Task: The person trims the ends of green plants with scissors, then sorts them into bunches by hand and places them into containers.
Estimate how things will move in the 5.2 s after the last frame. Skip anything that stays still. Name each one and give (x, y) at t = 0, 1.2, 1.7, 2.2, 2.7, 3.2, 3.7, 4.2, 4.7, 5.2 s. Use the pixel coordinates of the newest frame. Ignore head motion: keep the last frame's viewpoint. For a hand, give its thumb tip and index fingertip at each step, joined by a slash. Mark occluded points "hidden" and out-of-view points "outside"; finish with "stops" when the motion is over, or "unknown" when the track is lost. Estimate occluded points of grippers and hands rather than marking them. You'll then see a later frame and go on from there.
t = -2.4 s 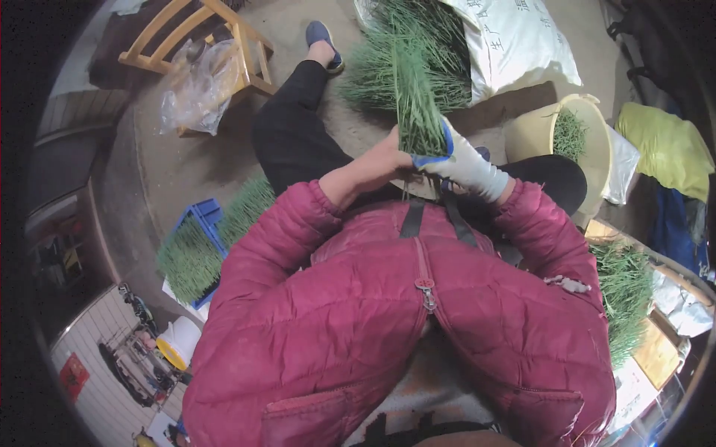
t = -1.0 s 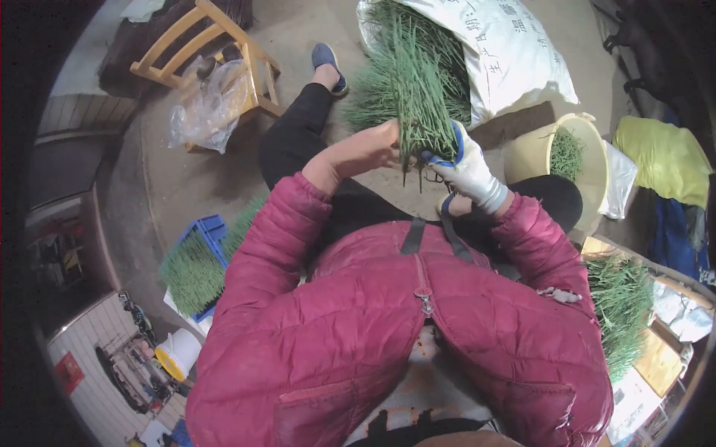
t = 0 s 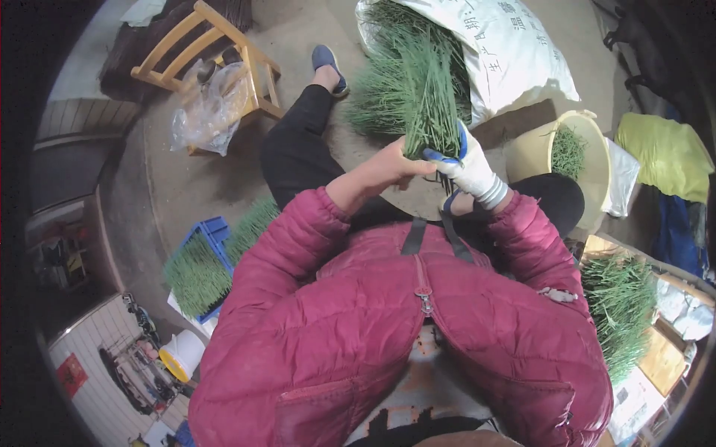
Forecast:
bunch of green stalks: (431, 117) (405, 159) (381, 154) (374, 147) (385, 155) (398, 157) (406, 155) (407, 144) (404, 132) (413, 118)
left hand: (437, 169)/(428, 148) (403, 186)/(406, 199) (391, 171)/(406, 153) (385, 115)/(389, 128) (401, 137)/(388, 125) (400, 177)/(404, 153) (399, 186)/(406, 154) (408, 170)/(414, 146) (400, 167)/(409, 150) (398, 160)/(398, 151)
right hand: (429, 152)/(440, 119) (410, 182)/(400, 160) (389, 202)/(380, 159) (427, 146)/(414, 140) (397, 176)/(394, 163) (400, 175)/(397, 167) (404, 183)/(397, 168) (419, 151)/(404, 144) (439, 161)/(426, 152) (424, 148)/(419, 135)

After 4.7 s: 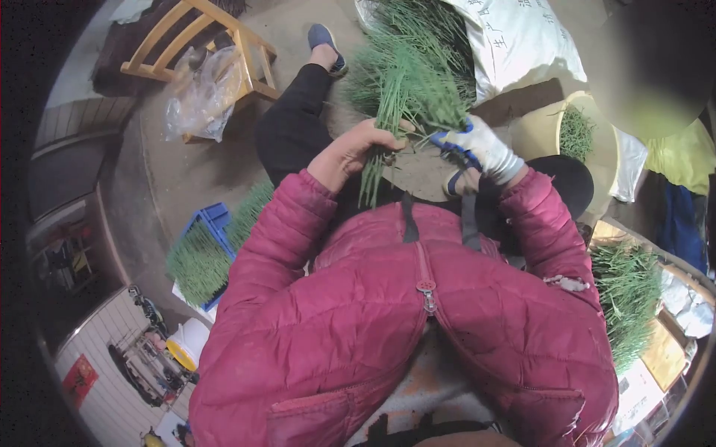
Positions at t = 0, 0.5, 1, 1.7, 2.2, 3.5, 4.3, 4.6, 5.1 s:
bunch of green stalks: (405, 110) (414, 95) (410, 108) (392, 130) (401, 146) (397, 134) (392, 133) (365, 117) (397, 139)
left hand: (401, 146)/(410, 128) (399, 139)/(398, 129) (403, 130)/(417, 99) (395, 100)/(407, 89) (417, 111)/(416, 107) (408, 99)/(397, 99) (412, 108)/(418, 96) (364, 78)/(367, 68) (412, 97)/(422, 89)
right hand: (443, 140)/(429, 130) (426, 126)/(420, 112) (436, 159)/(418, 128) (456, 124)/(446, 124) (432, 166)/(454, 173) (581, 129)/(584, 107) (473, 172)/(485, 188) (615, 145)/(604, 152) (443, 168)/(463, 176)

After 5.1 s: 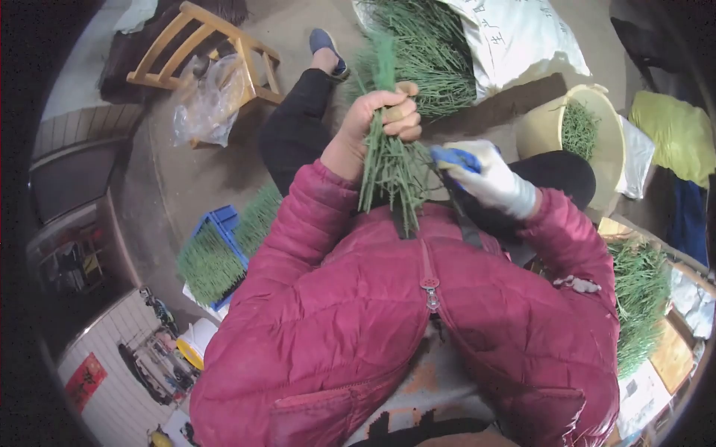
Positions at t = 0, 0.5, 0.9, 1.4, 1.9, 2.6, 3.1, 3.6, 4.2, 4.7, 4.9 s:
bunch of green stalks: (388, 140) (379, 125) (379, 136) (396, 131) (389, 131) (400, 118) (426, 113) (425, 102) (422, 132) (397, 139) (389, 130)
left hand: (402, 97)/(409, 90) (383, 83)/(384, 74) (390, 90)/(390, 83) (401, 85)/(415, 65) (388, 78)/(397, 53) (393, 71)/(400, 77) (402, 115)/(410, 118) (421, 148)/(425, 123) (412, 157)/(425, 137) (408, 100)/(407, 121) (392, 97)/(401, 89)
right hand: (433, 167)/(454, 174) (578, 120)/(592, 132) (453, 187)/(448, 172) (514, 113)/(508, 102) (504, 156)/(496, 166) (579, 127)/(578, 125) (434, 132)/(437, 121) (469, 132)/(457, 113) (439, 176)/(430, 159) (426, 176)/(414, 131) (459, 135)/(458, 105)

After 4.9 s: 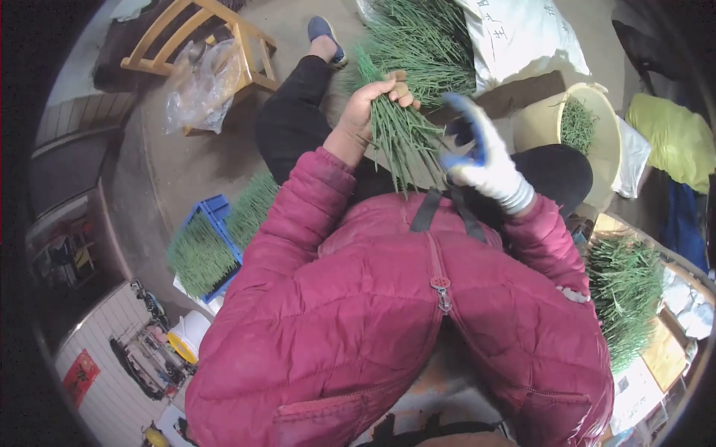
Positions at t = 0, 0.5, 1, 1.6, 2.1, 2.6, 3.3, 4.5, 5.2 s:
bunch of green stalks: (393, 117) (370, 117) (416, 112) (413, 104) (382, 103) (407, 116) (410, 96) (409, 134) (407, 130)
left hand: (397, 85)/(407, 77) (381, 69)/(375, 75) (428, 78)/(430, 72) (416, 82)/(405, 83) (378, 68)/(380, 78) (423, 85)/(419, 107) (419, 85)/(410, 68) (425, 98)/(430, 99) (399, 85)/(441, 89)
right hand: (466, 125)/(465, 95) (498, 160)/(496, 127) (477, 111)/(481, 114) (531, 119)/(531, 118) (583, 112)/(576, 114) (424, 138)/(426, 121) (453, 96)/(426, 110) (407, 178)/(426, 177) (587, 109)/(598, 114)

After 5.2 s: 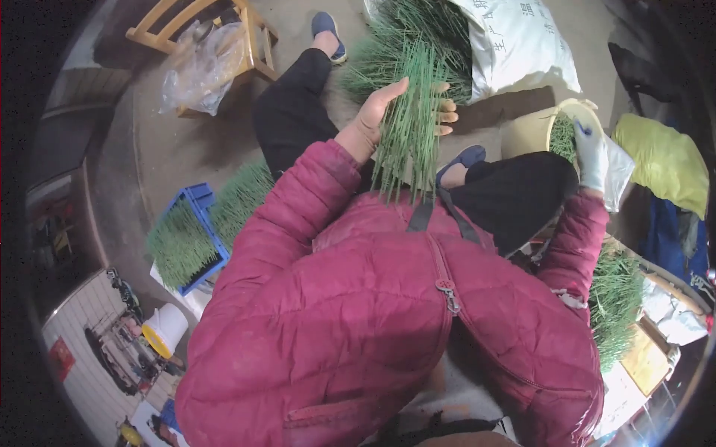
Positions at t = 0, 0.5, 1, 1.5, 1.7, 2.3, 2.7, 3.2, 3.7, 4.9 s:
bunch of green stalks: (411, 123) (381, 146) (207, 233) (227, 226) (233, 220) hidden hidden hidden hidden hidden
left hand: (408, 80)/(446, 88) (383, 107)/(430, 107) (185, 206)/(183, 207) (221, 204)/(213, 227) (235, 207)/(222, 220) (225, 204)/(208, 216) (230, 133)/(215, 127) (366, 87)/(358, 104) (361, 86)/(360, 100) (351, 50)/(369, 66)
right hand: (578, 120)/(588, 126) (375, 96)/(338, 73) (427, 60)/(411, 41) (407, 77)/(406, 80) (422, 89)/(417, 92) (421, 110)/(422, 117) (421, 70)/(422, 71) (386, 65)/(398, 61) (382, 80)/(388, 72) (403, 102)/(402, 77)

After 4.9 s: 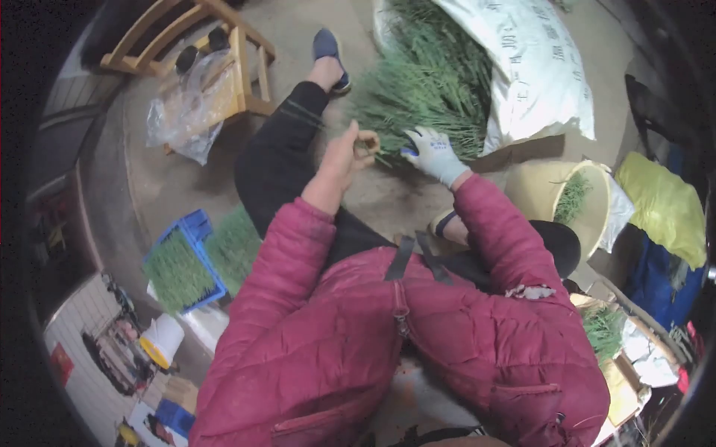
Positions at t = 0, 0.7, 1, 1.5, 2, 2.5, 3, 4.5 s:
single green stalk: (336, 130) (296, 146) (221, 265) hidden hidden hidden hidden hidden
bunch of green stalks: hidden hidden hidden hidden (397, 135) (388, 135) (395, 163) (452, 201)
left hand: (358, 112)/(379, 136) (310, 159)/(316, 140) (209, 267)/(199, 253) (216, 243)/(206, 244) (413, 157)/(398, 166) (400, 141)/(386, 156) (417, 195)/(394, 180) (444, 256)/(443, 213)
right hand: (411, 159)/(412, 128) (433, 190)/(430, 182) (450, 162)/(452, 168) (482, 169)/(482, 174) (437, 167)/(433, 169) (429, 162)/(440, 171) (420, 135)/(423, 136) (444, 243)/(465, 187)

